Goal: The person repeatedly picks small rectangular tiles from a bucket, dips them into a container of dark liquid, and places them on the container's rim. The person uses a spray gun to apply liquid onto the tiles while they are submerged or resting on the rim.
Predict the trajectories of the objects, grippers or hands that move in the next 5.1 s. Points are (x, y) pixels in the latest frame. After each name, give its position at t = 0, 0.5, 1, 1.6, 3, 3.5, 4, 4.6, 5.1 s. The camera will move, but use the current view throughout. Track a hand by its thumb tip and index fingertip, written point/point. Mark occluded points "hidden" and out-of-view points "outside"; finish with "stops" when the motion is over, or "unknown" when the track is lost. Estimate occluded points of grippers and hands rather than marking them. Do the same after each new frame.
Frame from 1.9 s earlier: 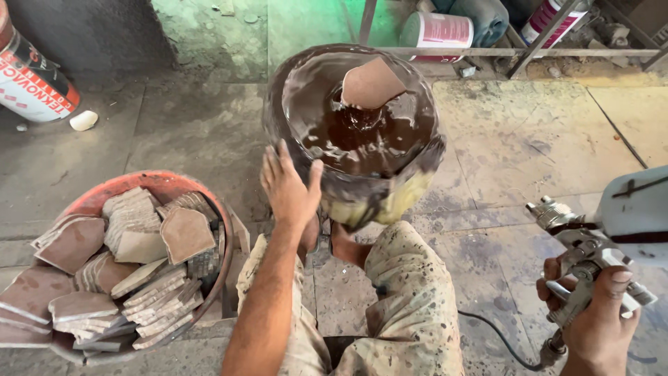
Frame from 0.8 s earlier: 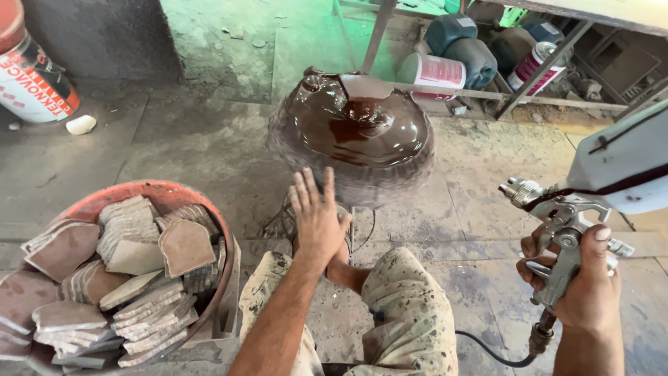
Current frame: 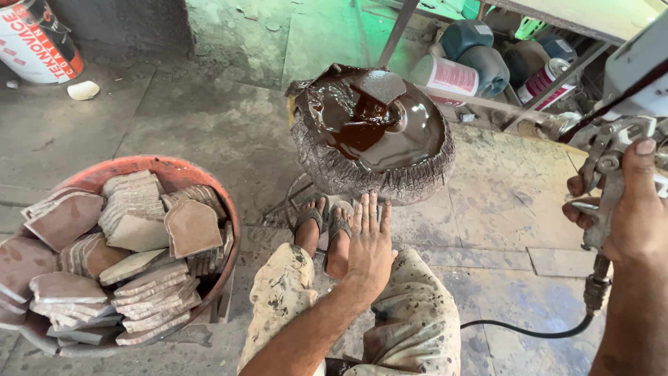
spray gun with white cup: (618, 141) (566, 119) (473, 166) (441, 183) (443, 174) (447, 171) stops
small arched clay tile: (193, 227) (193, 227) (193, 227) (194, 222) (316, 186) (305, 174) (321, 152) (344, 108) (400, 79)
left hand: (398, 253)/(384, 200) (396, 252)/(382, 201) (393, 252)/(379, 205) (264, 201)/(240, 190) (282, 185)/(287, 180) (278, 181)/(271, 171) (313, 183)/(279, 155) (310, 134)/(300, 119) (360, 92)/(343, 83)
right hand: (651, 147)/(590, 156) (580, 134)/(550, 139) (470, 198)/(449, 210) (445, 196)/(439, 201) (437, 208)/(428, 233) (439, 206)/(425, 218) (441, 203)/(430, 214) (439, 202)/(429, 220) (443, 206)/(428, 217)

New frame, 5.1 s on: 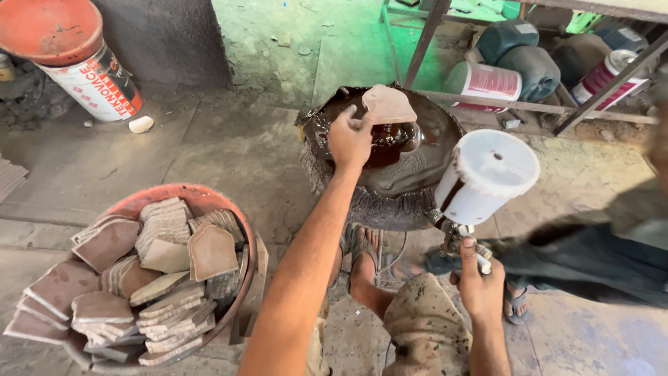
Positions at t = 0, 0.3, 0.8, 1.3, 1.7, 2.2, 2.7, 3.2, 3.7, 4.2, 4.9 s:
spray gun with white cup: (475, 201) (588, 250) outside outside outside outside outside outside outside (596, 157) (468, 208)
round brown-coated turntable: (381, 155) (392, 157) (385, 165) (387, 185) (394, 194) (399, 180) (398, 171) (383, 166) (380, 167) (380, 162) (370, 162)
small arched clay tile: (388, 106) (402, 109) stops
left hand: (372, 113)/(354, 105) (332, 169)/(314, 155) (358, 214)/(331, 187) (385, 245)/(374, 219) (321, 205)/(294, 182) (407, 272)/(385, 231) (374, 254)/(358, 207) (399, 275)/(389, 226) (408, 286)/(397, 232) (412, 278)/(396, 225) (399, 244)/(377, 207)
right hand: (469, 239)/(454, 250) (577, 292)/(537, 280) outside/(615, 308) outside/(603, 372) outside outside outside/(603, 328) outside/(656, 270) outside/(633, 209) (607, 183)/(578, 188) (475, 231)/(477, 234)

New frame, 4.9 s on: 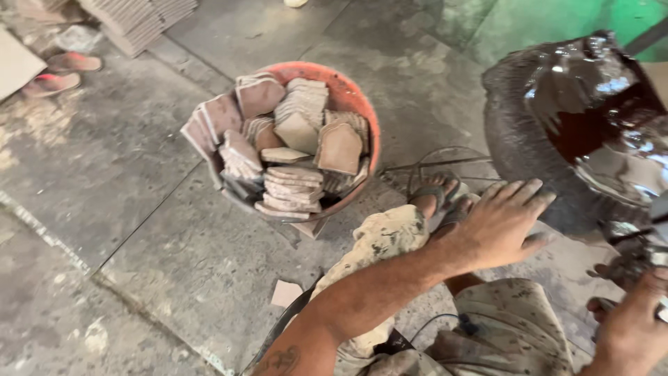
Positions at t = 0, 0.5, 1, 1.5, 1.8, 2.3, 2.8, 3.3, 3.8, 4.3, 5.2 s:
spray gun with white cup: (647, 245) (657, 248) outside (667, 247) (649, 242) (654, 247) (657, 248) (648, 252) (652, 251) outside outside
round brown-coated turntable: (584, 136) (589, 141) (589, 141) (589, 141) (589, 141) (589, 141) (589, 141) (589, 141) (589, 141) (603, 155) (587, 154)
small arched clay tile: (339, 147) (343, 136) (419, 91) (497, 173) (474, 160) (479, 160) (481, 154) (584, 112) outside outside outside
left hand: (548, 238)/(545, 189) (358, 163)/(322, 133) (412, 99)/(410, 91) (463, 153)/(463, 155) (436, 148)/(442, 146) (439, 146)/(445, 145) (446, 150)/(442, 138) (539, 129)/(527, 89) (652, 92)/(633, 55) (508, 105)/(503, 80) (540, 265)/(537, 242)
right hand: (641, 273)/(632, 276) (648, 281)/(629, 275) (639, 277)/(604, 272) (622, 278)/(579, 282) (611, 276)/(581, 272) (613, 277)/(588, 272) (615, 276)/(586, 274) (610, 277)/(581, 278) (612, 278)/(575, 284) outside outside

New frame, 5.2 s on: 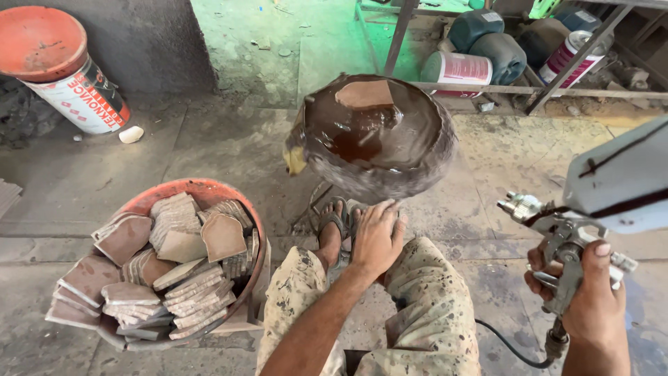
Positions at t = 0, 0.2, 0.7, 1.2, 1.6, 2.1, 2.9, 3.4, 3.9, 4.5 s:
spray gun with white cup: (587, 221) (598, 240) (623, 281) (646, 275) (635, 249) (640, 197) (570, 126) (446, 155) (444, 159) (448, 165)
round brown-coated turntable: (374, 136) (373, 140) (380, 152) (385, 147) (384, 138) stops
small arched clay tile: (223, 236) (223, 236) (223, 236) (223, 236) (223, 236) (223, 236) (223, 236) (223, 236) (229, 229) (221, 211)
left hand: (403, 215)/(395, 203) (372, 196)/(371, 185) (313, 169)/(305, 156) (350, 186)/(328, 161) (390, 214)/(375, 182) (407, 223)/(397, 187) (412, 219)/(400, 185) (392, 204)/(373, 175) (269, 205)/(248, 202) (241, 213)/(206, 225)
right hand: (609, 243)/(550, 238) (612, 261)/(564, 252) (638, 300)/(599, 291) outside/(611, 294) (654, 273)/(599, 263) (659, 214)/(603, 203) (572, 141)/(546, 150) (447, 191)/(439, 208) (445, 187)/(440, 201) (443, 197)/(434, 208)

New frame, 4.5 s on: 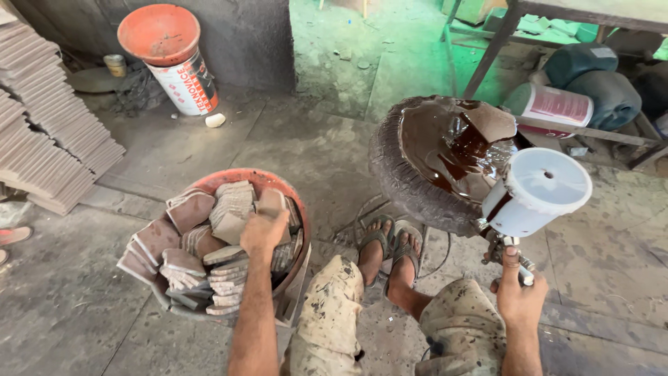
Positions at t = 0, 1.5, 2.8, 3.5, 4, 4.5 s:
spray gun with white cup: (524, 211) (584, 259) outside outside outside outside
round brown-coated turntable: (444, 162) (444, 162) (459, 166) (448, 164) (440, 170) (446, 185)
small arched clay tile: (271, 207) (412, 152) (490, 122) stops
left hand: (289, 213)/(256, 217) (401, 181)/(377, 158) (406, 162)/(395, 148) (429, 211)/(406, 180) (465, 264)/(462, 239) (388, 191)/(375, 168)
right hand: (511, 247)/(497, 256) (552, 289)/(534, 298) outside outside outside outside

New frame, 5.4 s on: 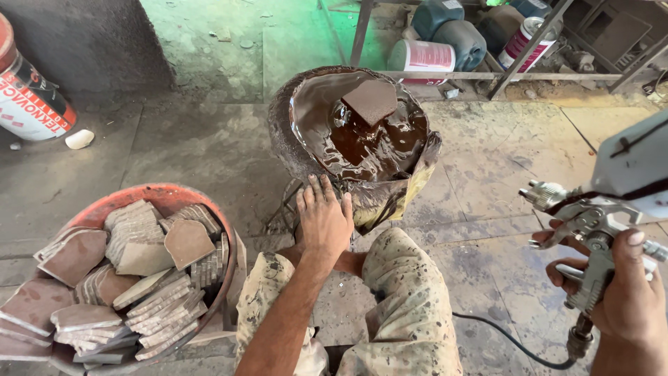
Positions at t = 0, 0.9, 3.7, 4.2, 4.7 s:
spray gun with white cup: (611, 219) (496, 152) hidden hidden hidden
small arched clay tile: (189, 242) (189, 242) hidden hidden (265, 137)
left hand: (348, 195)/(321, 176) (325, 180)/(318, 172) unknown
right hand: (632, 230)/(566, 221) (496, 181)/(479, 185) unknown

